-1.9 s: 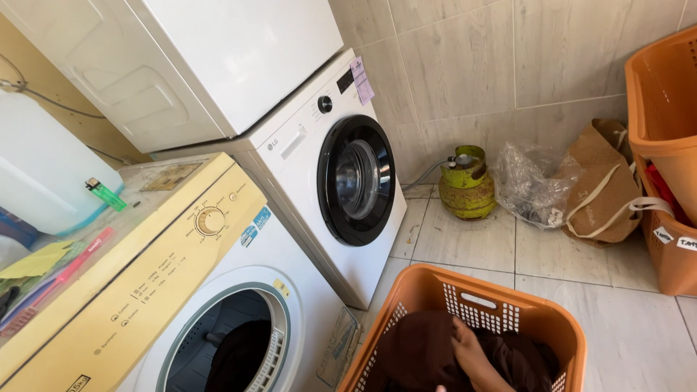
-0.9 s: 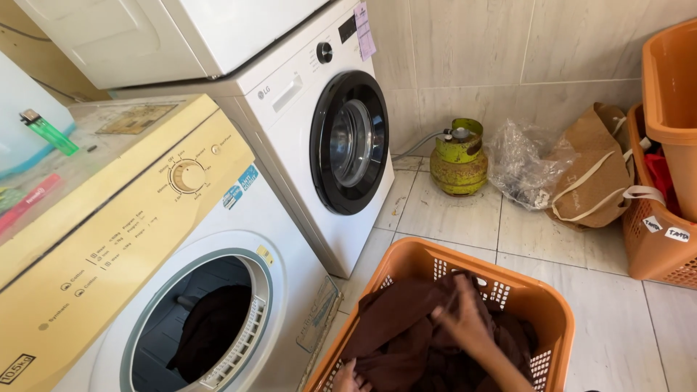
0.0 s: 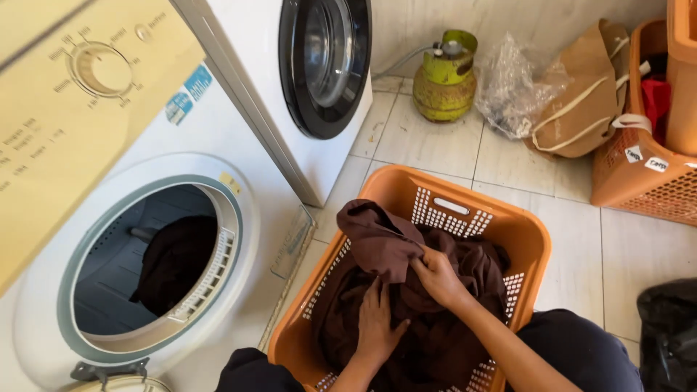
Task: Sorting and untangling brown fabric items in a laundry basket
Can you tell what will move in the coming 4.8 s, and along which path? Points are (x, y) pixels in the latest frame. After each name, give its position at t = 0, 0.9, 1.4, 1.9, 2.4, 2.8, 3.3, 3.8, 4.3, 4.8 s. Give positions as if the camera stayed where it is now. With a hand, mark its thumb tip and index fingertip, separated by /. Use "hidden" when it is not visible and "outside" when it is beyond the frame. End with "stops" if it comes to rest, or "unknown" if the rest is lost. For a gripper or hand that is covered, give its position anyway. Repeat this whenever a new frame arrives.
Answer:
tangled brown fabric bundle: (408, 294) (408, 285) (408, 286) (413, 283) (414, 292) (403, 297) (427, 301) (419, 297) (426, 300) (417, 300)
left hand: (407, 322)/(386, 282) (372, 310)/(366, 298) (409, 304)/(395, 305) (400, 309)/(389, 294) (389, 315)/(390, 296) (372, 294)/(372, 285) (359, 318)/(363, 299) (357, 327)/(358, 309) (366, 339)/(366, 314) (430, 352)/(429, 334)
right hand: (412, 260)/(406, 256) (419, 290)/(427, 266) (417, 288)/(423, 280) (409, 283)/(411, 295) (431, 238)/(448, 246) (433, 353)/(408, 297) (496, 240)/(488, 244) (466, 348)/(443, 288) (532, 241)/(519, 233) (500, 266)/(497, 260)

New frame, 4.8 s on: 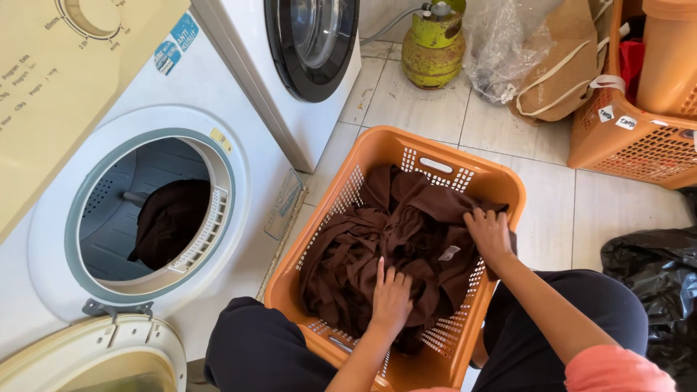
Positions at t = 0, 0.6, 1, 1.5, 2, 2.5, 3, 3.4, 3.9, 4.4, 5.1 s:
tangled brown fabric bundle: (397, 253) (387, 254) (389, 251) (391, 256) (419, 274) (406, 256) (395, 255) (377, 246) (386, 244) (387, 251) (380, 258)
orange plastic laundry basket: (397, 259) (397, 259) (397, 259) (397, 259) (413, 267) (377, 247) (377, 247) (377, 247) (377, 247) (386, 246) (401, 252)
left hand: (408, 298)/(407, 281) (364, 326)/(351, 316) (391, 282)/(360, 260) (360, 283)/(364, 262) (336, 275)/(354, 244) (347, 270)/(359, 255) (338, 262)/(351, 248) (311, 229)/(306, 205) (372, 262)/(338, 244) (329, 274)/(340, 233) (339, 259)/(312, 240)
right hand: (477, 222)/(475, 216) (475, 237)/(461, 211) (384, 249)/(375, 232) (409, 250)/(413, 246) (450, 231)/(453, 225) (392, 252)/(394, 227) (400, 251)/(403, 248) (391, 240)/(398, 246) (401, 244)/(398, 246) (416, 183)/(431, 195) (373, 253)/(369, 227)

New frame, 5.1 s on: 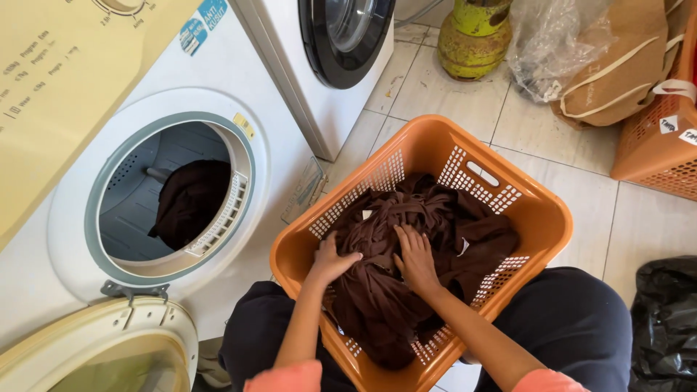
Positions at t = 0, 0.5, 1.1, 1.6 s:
tangled brown fabric bundle: (403, 259) (405, 252) (412, 281) (424, 266)
left hand: (361, 257)/(334, 234) (380, 286)/(342, 257) (357, 210)/(377, 190) (435, 276)/(413, 236)
right hand: (396, 253)/(394, 226) (407, 260)/(402, 257) (510, 285)/(503, 282) (488, 233)/(480, 243)

